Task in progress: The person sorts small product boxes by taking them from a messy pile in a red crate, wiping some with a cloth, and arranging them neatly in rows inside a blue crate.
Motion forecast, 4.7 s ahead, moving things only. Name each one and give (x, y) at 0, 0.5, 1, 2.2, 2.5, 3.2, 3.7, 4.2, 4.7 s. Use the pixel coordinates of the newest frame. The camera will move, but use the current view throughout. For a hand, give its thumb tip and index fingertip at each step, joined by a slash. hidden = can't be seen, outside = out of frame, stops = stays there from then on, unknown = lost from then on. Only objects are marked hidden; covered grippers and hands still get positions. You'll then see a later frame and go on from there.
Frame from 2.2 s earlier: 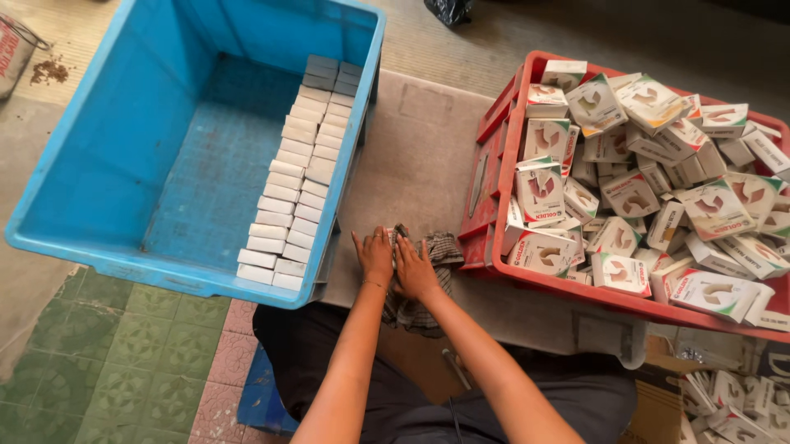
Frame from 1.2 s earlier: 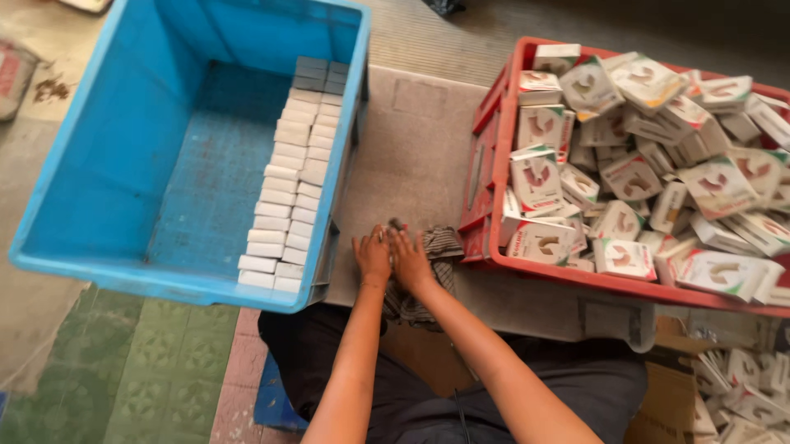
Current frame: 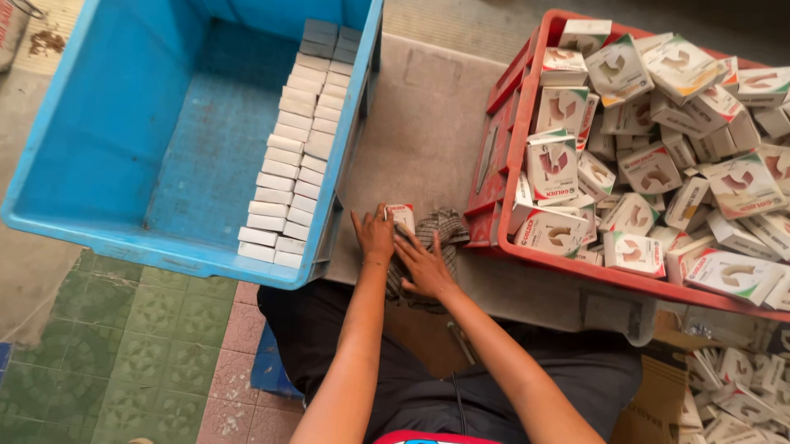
left hand: (384, 229)/(389, 210) (389, 249)/(389, 211) (388, 247)/(385, 213) (388, 233)/(387, 205) (392, 230)/(387, 206) (393, 253)/(387, 206) stops
right hand: (405, 277)/(397, 241) (402, 258)/(400, 220) (401, 275)/(392, 228) (403, 284)/(394, 237) (387, 278)/(392, 228) (402, 259)/(399, 217) (398, 260)/(406, 220) (396, 260)/(406, 216) (386, 268)/(401, 217)

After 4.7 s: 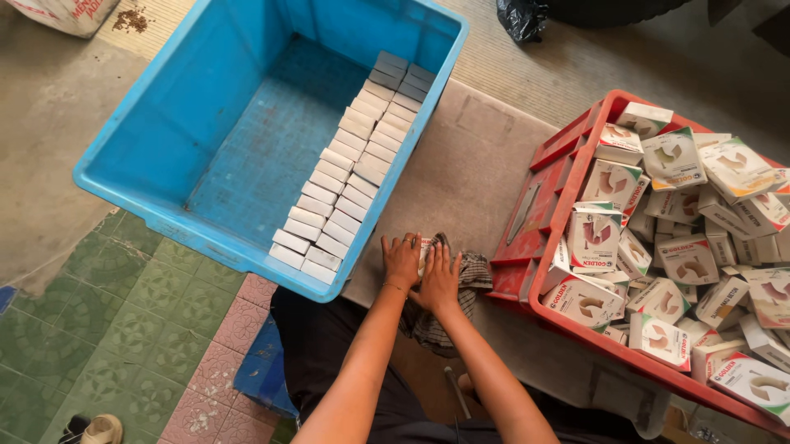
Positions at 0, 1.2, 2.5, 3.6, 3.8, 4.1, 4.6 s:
checkered cloth: (449, 296) (443, 301) (454, 306) stops
left hand: (414, 278)/(418, 235) (416, 283)/(419, 237) (432, 284)/(438, 236) stops
right hand: (407, 297)/(432, 250) (429, 303)/(425, 260) (428, 312)/(437, 277) (449, 297)/(440, 258) (438, 295)/(436, 251) (432, 301)/(446, 255) (431, 292)/(443, 261)

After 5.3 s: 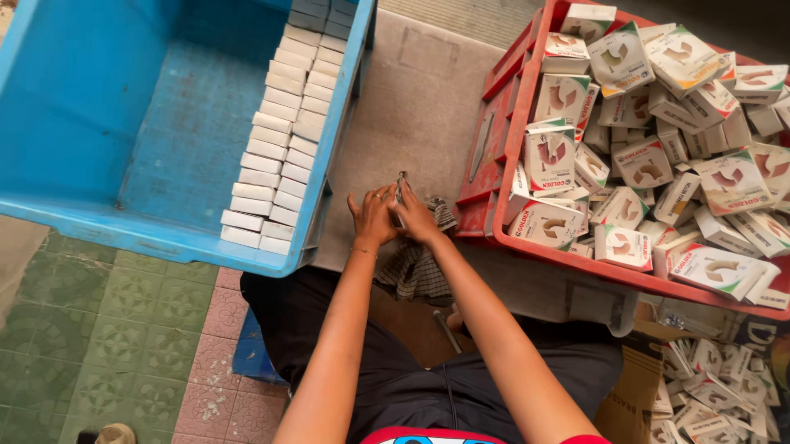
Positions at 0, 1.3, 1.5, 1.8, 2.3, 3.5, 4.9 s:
small white product box: (396, 202) (383, 215) (376, 213) (379, 215) stops
left hand: (403, 230)/(394, 184) (378, 245)/(366, 193) (378, 238)/(368, 195) (374, 241)/(366, 198) (379, 245)/(365, 199) (379, 243)/(367, 200) (383, 237)/(384, 189)
right hand: (392, 199)/(399, 180) (391, 269)/(386, 231) (386, 255)/(378, 214) (383, 260)/(369, 214) (387, 245)/(387, 203) (384, 245)/(386, 206) (381, 229)/(387, 205)

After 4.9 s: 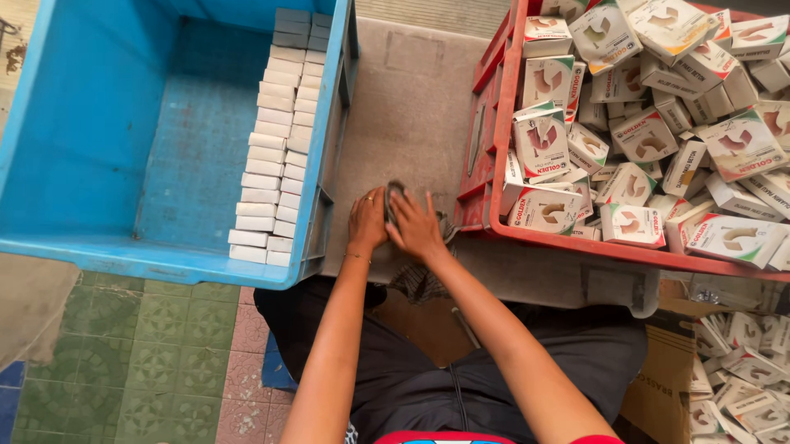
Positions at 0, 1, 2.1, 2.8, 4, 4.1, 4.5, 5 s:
checkered cloth: (420, 253) (435, 257) (422, 255) (424, 239) (437, 186) stops
small white product box: (386, 212) (379, 195) (390, 192) (388, 194) (368, 206) (360, 193) (179, 88) (183, 65)
left hand: (388, 235)/(383, 188) (403, 215)/(360, 198) (387, 225)/(382, 186) (381, 221)/(381, 189) (381, 213)/(359, 199) (380, 203)/(351, 184) (255, 97)/(190, 81) (231, 68)/(183, 62)
right hand: (383, 227)/(387, 203) (390, 234)/(395, 218) (434, 210)/(426, 193) (386, 228)/(380, 199) (390, 207)/(395, 183) (393, 199)/(399, 171) (262, 123)/(254, 78) (279, 102)/(270, 63)

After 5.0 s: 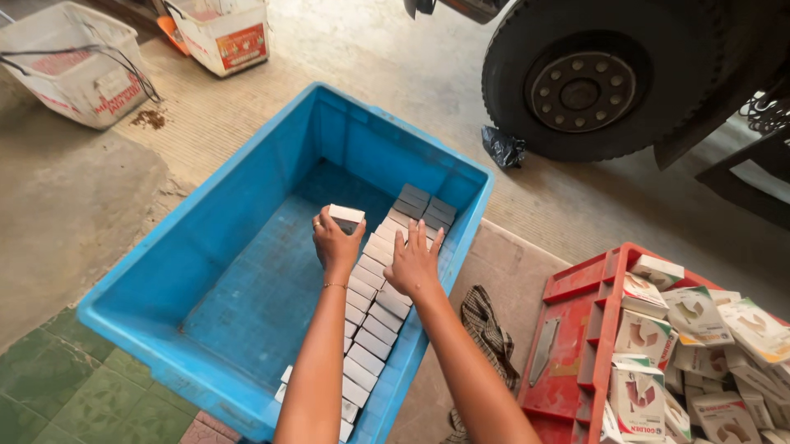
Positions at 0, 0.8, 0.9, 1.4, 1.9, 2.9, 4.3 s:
small white product box: (346, 220) (385, 187) stops
left hand: (365, 223)/(329, 206) (396, 194)/(374, 186) (396, 190)/(373, 182) (389, 195)/(369, 192) (384, 191)/(370, 186) (389, 407)/(342, 382) outside
right hand: (396, 265)/(401, 232) (401, 265)/(402, 256) (399, 267)/(403, 256) (403, 269)/(408, 250) (396, 271)/(405, 251) (393, 269)/(400, 232) outside

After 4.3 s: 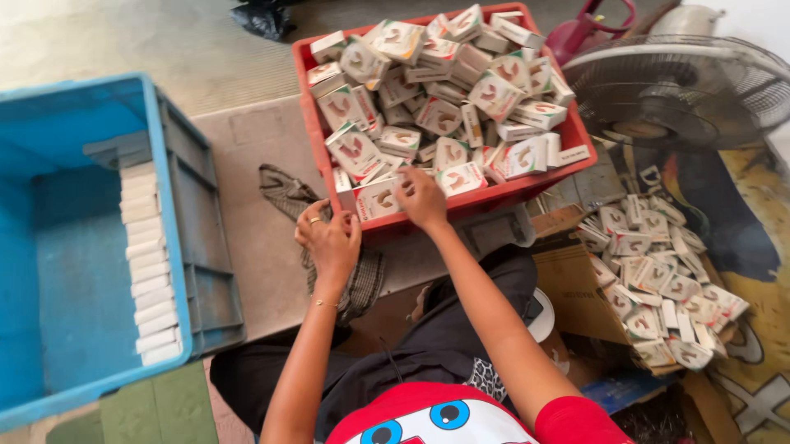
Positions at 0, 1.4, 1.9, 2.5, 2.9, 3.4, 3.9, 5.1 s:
checkered cloth: (327, 244) (327, 244) (327, 244) (333, 255) (335, 258) (342, 269) (339, 279) (343, 284)
small white product box: (380, 200) (375, 194) (246, 232) (270, 258) (276, 255) (295, 261) stops
left hand: (353, 225)/(345, 220) (393, 210)/(358, 179) (253, 240)/(220, 233) (292, 275)/(247, 254) (295, 275)/(263, 243) (302, 286)/(280, 251) (302, 280)/(286, 250) (297, 279)/(281, 256)
right hand: (399, 189)/(399, 174) (394, 189)/(389, 171) (273, 245)/(272, 223) (286, 250)/(288, 229) (305, 267)/(303, 245) (316, 251)/(300, 238) (316, 287)/(296, 264) (319, 301)/(298, 274)

